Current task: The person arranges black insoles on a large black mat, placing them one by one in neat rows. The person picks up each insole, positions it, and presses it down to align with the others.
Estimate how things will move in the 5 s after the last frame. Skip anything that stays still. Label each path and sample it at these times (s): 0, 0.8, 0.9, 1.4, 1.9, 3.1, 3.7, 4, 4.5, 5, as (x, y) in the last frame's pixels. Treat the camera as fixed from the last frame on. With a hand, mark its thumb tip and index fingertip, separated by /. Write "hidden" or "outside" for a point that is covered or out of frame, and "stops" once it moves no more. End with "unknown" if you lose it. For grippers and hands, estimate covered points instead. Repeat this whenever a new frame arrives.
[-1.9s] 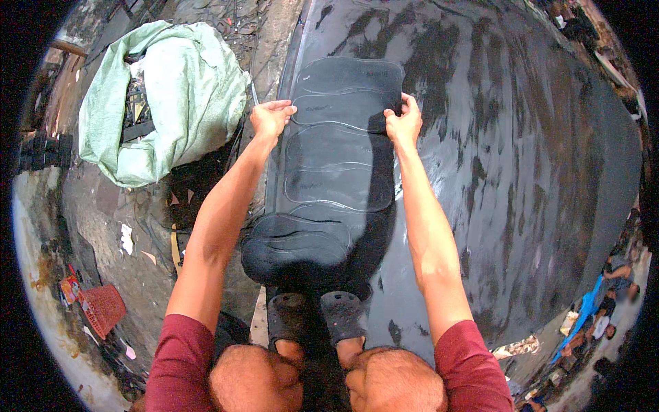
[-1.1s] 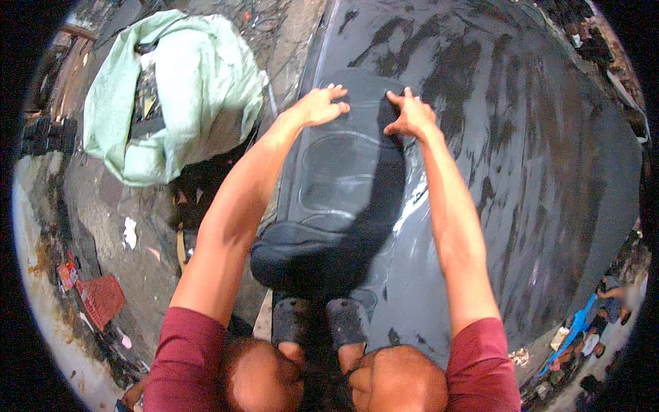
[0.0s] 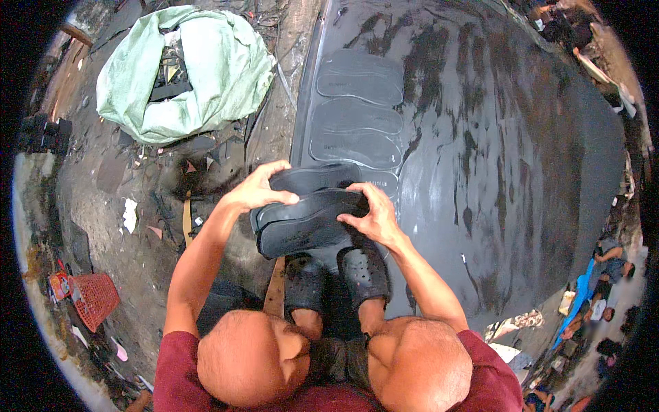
black double insole piece: (309, 183) (321, 18) (326, 20) (325, 45) (328, 63) (327, 101) (346, 104) (347, 101) (356, 91) (407, 58)
black single insole: hidden hidden hidden hidden hidden (421, 79) (389, 73) (411, 73) (427, 72) (401, 87)
left hand: (297, 203)/(295, 171) (294, 3)/(295, 1) (297, 5)/(296, 5) (294, 29)/(290, 31) (304, 46)/(304, 46) (295, 81)/(295, 85) (319, 109)/(297, 95) (311, 126)/(309, 111) (324, 125)/(326, 115) (355, 31)/(347, 23)
right hand: (343, 217)/(351, 186) (393, 116)/(387, 94) (389, 111)/(384, 93) (377, 132)/(369, 106) (371, 89)/(368, 56) (430, 68)/(427, 58) (411, 64)/(407, 50) (421, 67)/(423, 55) (438, 73)/(442, 61) (423, 67)/(407, 63)

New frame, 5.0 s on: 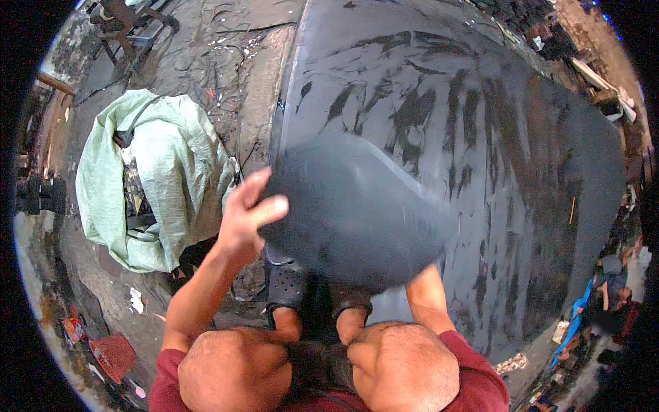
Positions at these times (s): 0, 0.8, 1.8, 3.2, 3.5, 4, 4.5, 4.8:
black double insole piece: (355, 211) (324, 123) (319, 118) stops
black double insole piece: hidden hidden (304, 228) (309, 214) (301, 222) (325, 210) (333, 105) (353, 128)
black single insole: (365, 188) (316, 227) (309, 224) (319, 148) stops
left hand: (285, 205)/(280, 170) (277, 136)/(273, 125) (272, 255)/(258, 248) (265, 234)/(265, 221) (268, 234)/(259, 218) (346, 180)/(347, 157) (323, 89)/(325, 73) (343, 110)/(341, 92)
right hand: (385, 183)/(369, 172) (352, 137)/(356, 124) (322, 242)/(320, 207) (273, 258)/(282, 240) (326, 206)/(325, 205) (343, 194)/(350, 179) (406, 147)/(397, 149) (342, 204)/(375, 184)

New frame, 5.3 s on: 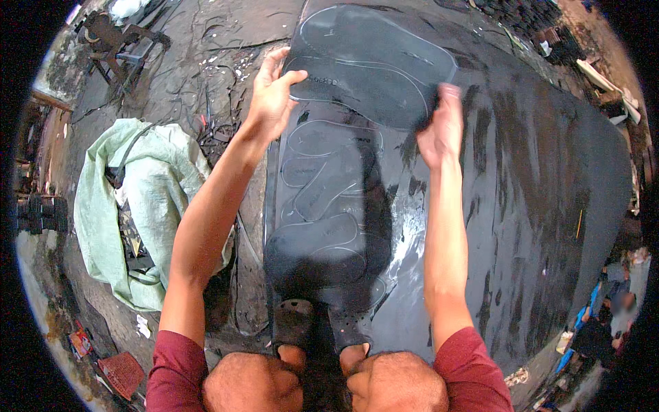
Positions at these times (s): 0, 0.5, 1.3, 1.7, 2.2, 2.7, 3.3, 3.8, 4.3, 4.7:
black double insole piece: (371, 67) (342, 91) (337, 97) (343, 96) (337, 97) stops
black double insole piece: (312, 257) (312, 257) (312, 257) (312, 257) (312, 257) (316, 253) (193, 278) (210, 271) (180, 274) (192, 247)
black single insole: (324, 185) (324, 185) (324, 185) (324, 185) (324, 185) (324, 185) (350, 227) (321, 262) (301, 140) (305, 139)
left hand: (305, 70)/(296, 46) (296, 105)/(291, 98) (293, 105)/(289, 101) (318, 121)/(308, 106) (306, 117)/(302, 105) (298, 278)/(264, 255) (178, 283)/(166, 269) (198, 269)/(189, 254) (170, 276)/(162, 264) (187, 279)/(171, 259)
right hand: (451, 85)/(428, 74) (375, 104)/(386, 87) (371, 111)/(386, 95) (373, 110)/(384, 96) (372, 114)/(368, 98) (339, 198)/(333, 168) (347, 202)/(338, 191) (327, 283)/(306, 258) (354, 146)/(331, 121) (303, 207)/(290, 173)

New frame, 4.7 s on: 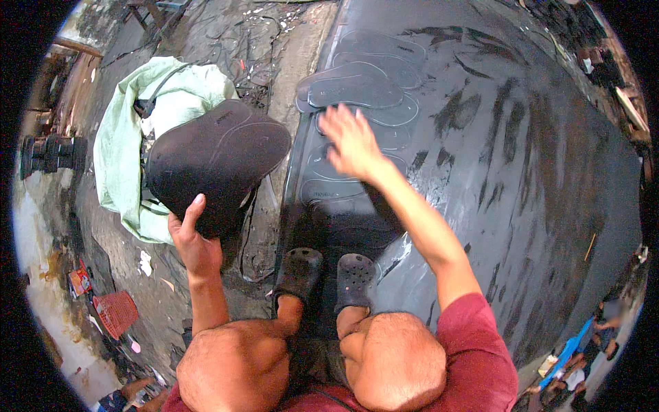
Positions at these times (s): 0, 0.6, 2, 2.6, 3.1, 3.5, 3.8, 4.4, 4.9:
black double insole piece: (214, 165) (219, 158) (382, 14) (385, 19) (388, 12) stops
black single insole: hidden hidden hidden hidden hidden hidden (354, 110) (354, 106) (333, 112)
left hand: (202, 201)/(189, 180) (202, 181)/(194, 160) (341, 21)/(338, 16) (344, 28)/(341, 24) (359, 33)/(363, 8) (348, 35)/(350, 24) (326, 111)/(326, 91) (322, 102)/(322, 92) (322, 126)/(312, 108)
right hand: (331, 155)/(324, 119) (348, 132)/(337, 102) (421, 34)/(430, 26) (415, 36)/(426, 31) (420, 34)/(425, 7) (421, 42)/(425, 23) (391, 95)/(390, 80) (391, 123)/(392, 109) (339, 132)/(346, 101)

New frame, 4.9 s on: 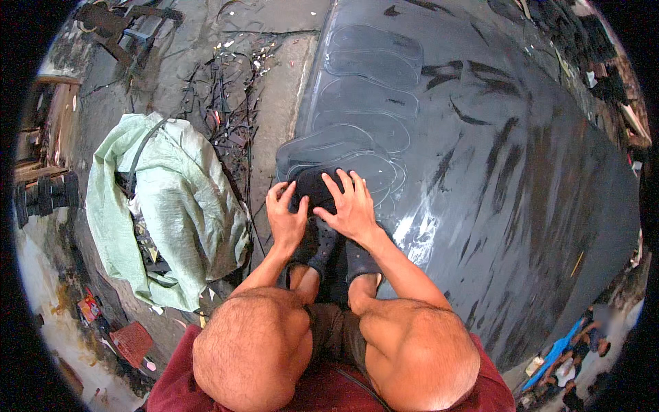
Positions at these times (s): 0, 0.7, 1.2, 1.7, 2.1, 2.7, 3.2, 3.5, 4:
black single insole: (317, 185) (418, 146) (370, 78) (404, 35) outside (383, 20) stops
left hand: (307, 199)/(296, 182) (424, 162)/(420, 121) (385, 72)/(378, 53) (382, 16)/(384, 12) (345, 1)/outside (344, 20)/(337, 20) (353, 28)/(354, 15) (361, 28)/(355, 18) (338, 182)/(345, 155)
right hand: (324, 207)/(330, 175) (420, 145)/(436, 131) (428, 93)/(432, 80) (427, 75)/(434, 69) (426, 16)/(428, 14) (418, 35)/(427, 38) (409, 33)/(418, 26) (396, 42)/(405, 33) (391, 148)/(397, 131)

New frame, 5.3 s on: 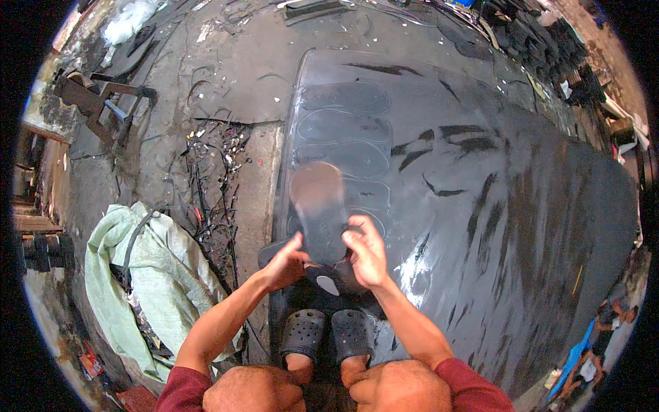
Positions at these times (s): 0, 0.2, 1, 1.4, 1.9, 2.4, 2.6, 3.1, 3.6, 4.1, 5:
black single insole: (329, 280) (325, 281) (345, 75) (352, 66) (347, 68) (348, 70) (348, 70) hidden hidden hidden hidden
black single insole: (319, 209) (351, 195) (296, 242) (296, 242) (296, 242) (296, 242) (296, 242) (300, 256) (300, 399) outside outside
black double insole piece: (276, 254) (276, 254) (276, 254) (276, 254) (276, 254) (276, 254) (281, 268) (273, 291) (251, 405) outside outside
left hand: (299, 234)/(321, 257) (320, 249)/(327, 265) (305, 78)/(296, 72) (315, 76)/(306, 73) (314, 83)/(319, 66) (268, 243)/(257, 223) (279, 277)/(250, 264) (264, 282)/(255, 263) outside/(263, 402) outside outside
right hand: (347, 234)/(346, 221) (374, 198)/(376, 184) (374, 84)/(388, 74) (384, 75)/(399, 66) (362, 75)/(366, 61) (346, 107)/(351, 90) (311, 220)/(323, 183) (317, 266)/(316, 242) (303, 409)/(303, 379) outside outside

